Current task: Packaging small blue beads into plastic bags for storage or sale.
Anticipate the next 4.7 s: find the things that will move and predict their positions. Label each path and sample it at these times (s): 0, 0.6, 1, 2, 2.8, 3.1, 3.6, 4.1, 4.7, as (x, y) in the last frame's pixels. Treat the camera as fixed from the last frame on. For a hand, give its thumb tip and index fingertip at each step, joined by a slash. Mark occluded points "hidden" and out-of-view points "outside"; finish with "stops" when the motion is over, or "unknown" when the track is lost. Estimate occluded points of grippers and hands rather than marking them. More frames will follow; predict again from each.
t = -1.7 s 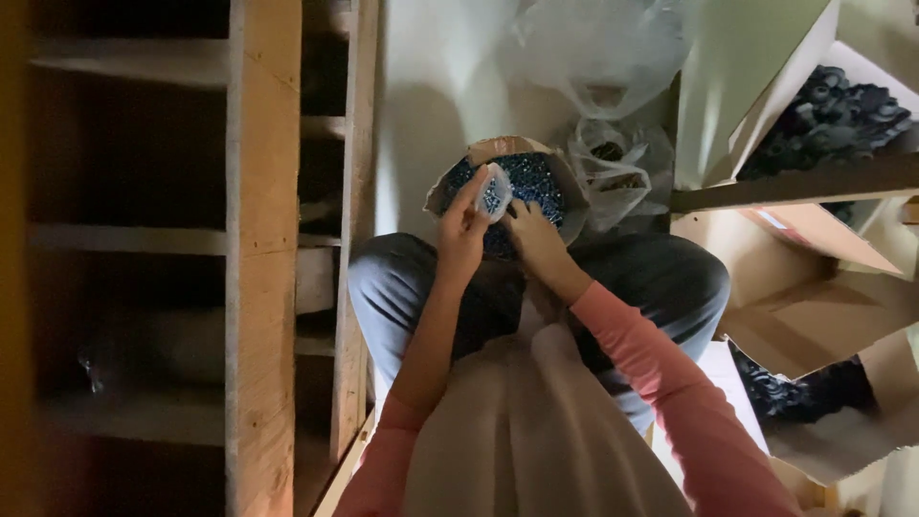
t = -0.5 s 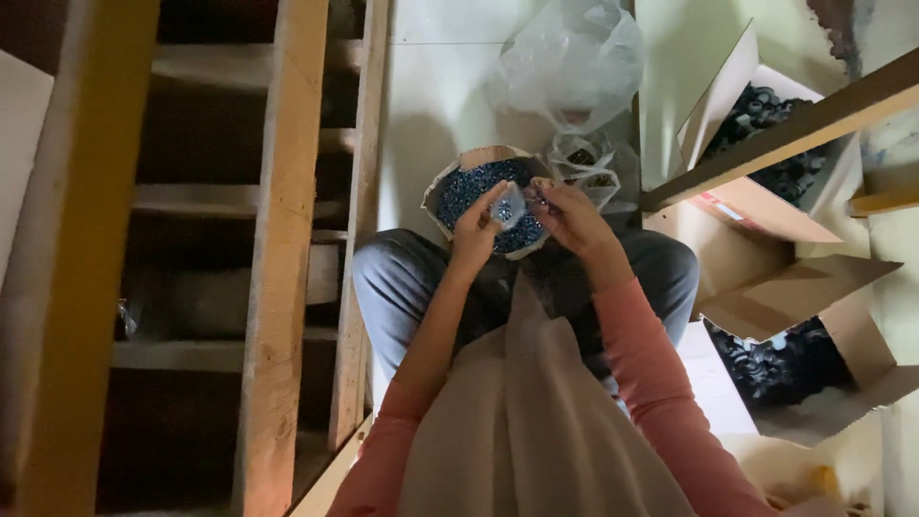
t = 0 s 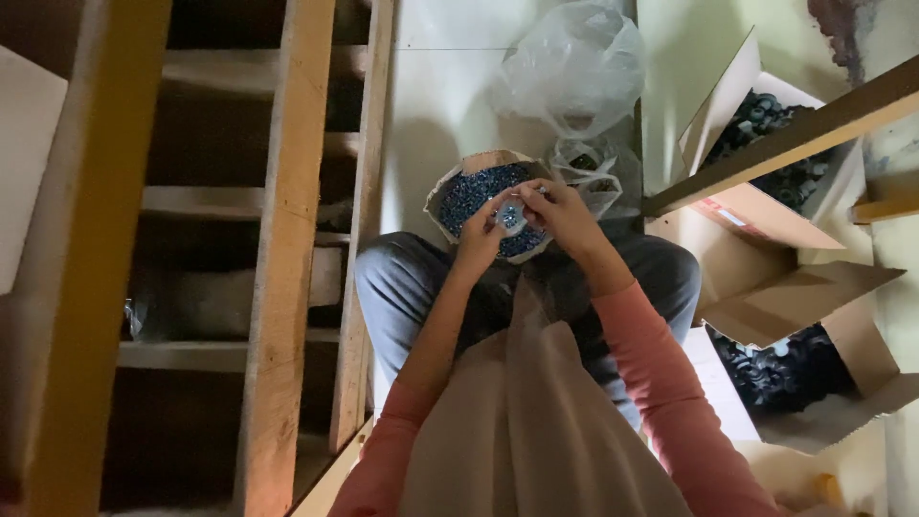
right hand: (521, 188)/(515, 198) (510, 202)/(517, 206) (522, 184)/(521, 212) (515, 199)/(513, 206) (526, 206)/(515, 205) (517, 205)/(515, 217) (514, 200)/(515, 206) (512, 204)/(516, 208) (532, 198)/(518, 192)

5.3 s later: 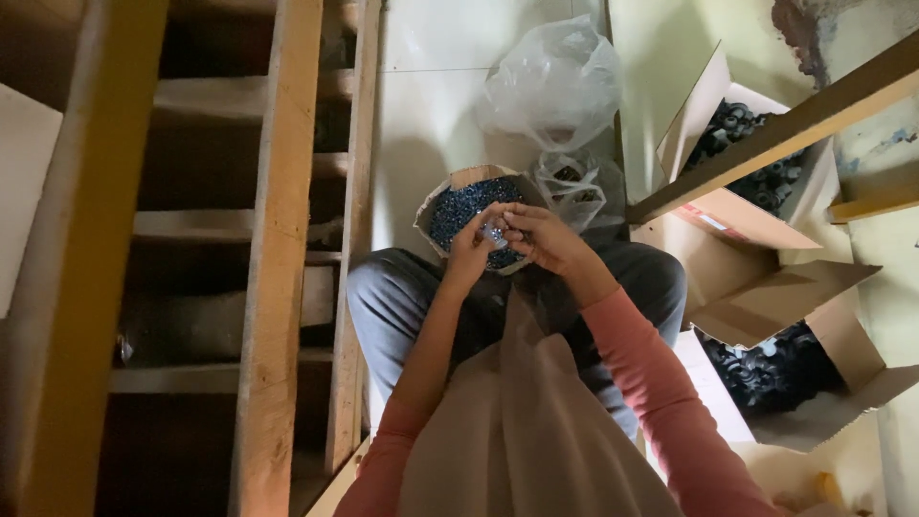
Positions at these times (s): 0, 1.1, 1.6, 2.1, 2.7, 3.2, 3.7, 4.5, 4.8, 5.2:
right hand: (505, 217)/(493, 211) (514, 216)/(503, 201) (509, 203)/(499, 208) (528, 200)/(511, 198) (509, 208)/(497, 203) (514, 200)/(516, 210) (514, 219)/(502, 211) (511, 198)/(500, 212) (538, 212)/(527, 190) (524, 204)/(521, 184)

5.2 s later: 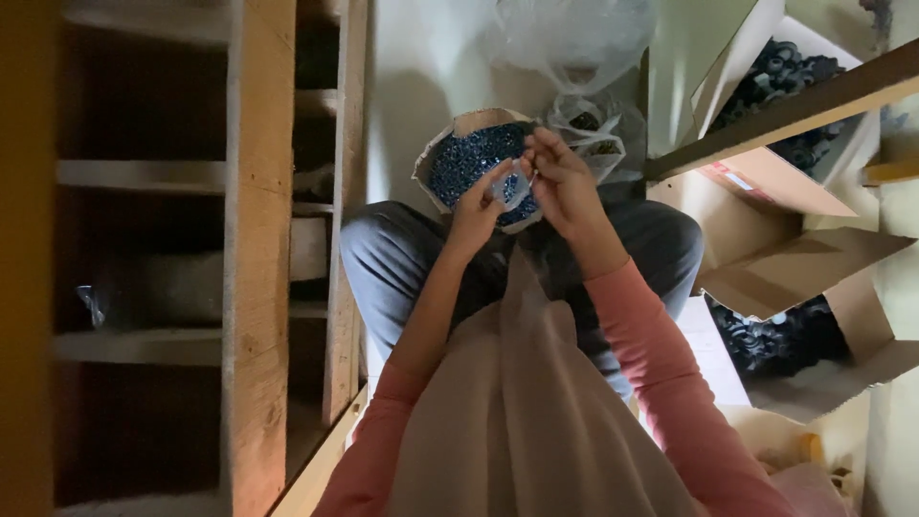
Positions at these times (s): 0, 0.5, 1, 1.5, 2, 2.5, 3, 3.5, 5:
small clear plastic bag of blue beads: (510, 185) (509, 184) (506, 187) (497, 188) (482, 169) (477, 168) (476, 174) (487, 181) (486, 182)
left hand: (500, 204)/(511, 155) (495, 204)/(506, 156) (498, 202)/(501, 162) (504, 197)/(502, 158) (478, 172)/(467, 137) (472, 166)/(463, 136) (472, 184)/(463, 144) (483, 198)/(479, 154) (477, 195)/(476, 154)
right hand: (538, 157)/(536, 134) (542, 146)/(532, 128) (517, 170)/(505, 144) (498, 180)/(484, 144) (510, 215)/(504, 169) (503, 213)/(493, 190) (509, 189)/(504, 183) (532, 164)/(524, 155) (501, 173)/(487, 155)

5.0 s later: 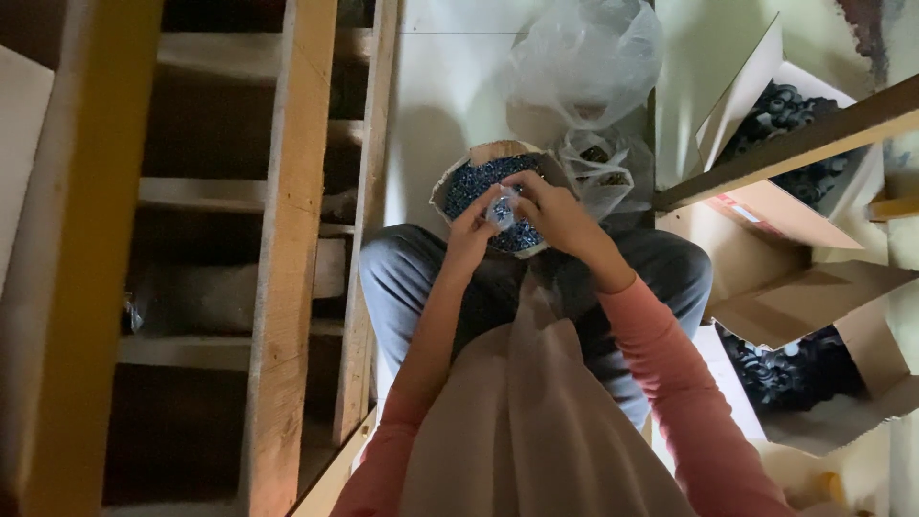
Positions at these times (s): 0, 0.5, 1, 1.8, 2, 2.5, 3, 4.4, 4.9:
small clear plastic bag of blue beads: (501, 210) (518, 206) (495, 174) (441, 114) stops
large translucent plastic bag: (586, 62) (586, 62) (586, 62) (586, 62) (586, 62) (586, 62) (570, 54) (538, 340) (533, 335)
small clear plastic bag: hidden hidden hidden hidden hidden hidden hidden (635, 329) (571, 245)
left hand: (493, 221)/(494, 183) (507, 201)/(514, 177) (482, 162)/(482, 131) (424, 110)/(422, 91) (422, 115)/(418, 91) (549, 91)/(563, 75) (501, 75)/(515, 54) (522, 370)/(539, 362) (536, 293)/(537, 294)
right hand: (518, 199)/(504, 183) (514, 235)/(526, 189) (497, 198)/(497, 178) (458, 113)/(457, 118) (473, 100)/(469, 97) (580, 87)/(612, 44) (607, 82)/(612, 72) (647, 334)/(664, 334) (549, 291)/(553, 290)

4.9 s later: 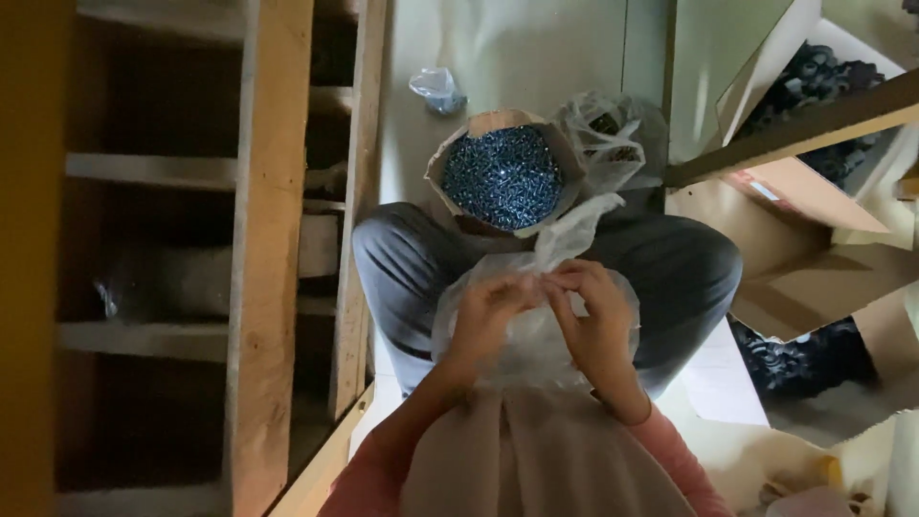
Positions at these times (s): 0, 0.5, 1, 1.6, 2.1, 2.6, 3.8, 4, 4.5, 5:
small clear plastic bag: (572, 234) (558, 233) (505, 217) (513, 227) (528, 235) (473, 170) (476, 150) (497, 154) (512, 151) (515, 152)
left hand: (533, 283)/(535, 283) (518, 254)/(516, 254) (519, 251)/(505, 230) (515, 237)/(501, 214) (518, 239)/(512, 213) (456, 171)/(460, 159) (457, 149)/(454, 127) (477, 141)/(471, 129) (501, 138)/(501, 125) (500, 144)/(502, 123)
right hand: (547, 282)/(551, 281) (540, 269)/(541, 269) (537, 248)/(542, 251) (523, 243)/(528, 235) (542, 231)/(542, 221) (532, 165)/(526, 151) (528, 158)/(521, 154) (546, 151)/(535, 149) (533, 134)/(526, 139) (535, 126)/(532, 141)

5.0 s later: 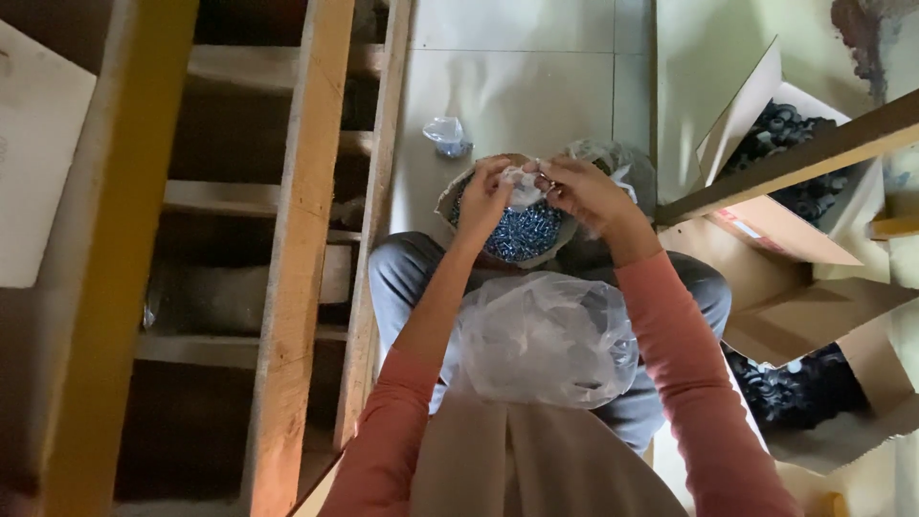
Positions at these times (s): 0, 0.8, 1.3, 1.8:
small clear plastic bag: (520, 185) (513, 185) stops
left hand: (507, 177)/(509, 160) (501, 186)/(502, 157) (487, 193)/(488, 161) (482, 189)/(490, 188)
right hand: (539, 160)/(536, 174) (539, 168)/(534, 186) (532, 173)/(522, 190) (522, 186)/(531, 184)

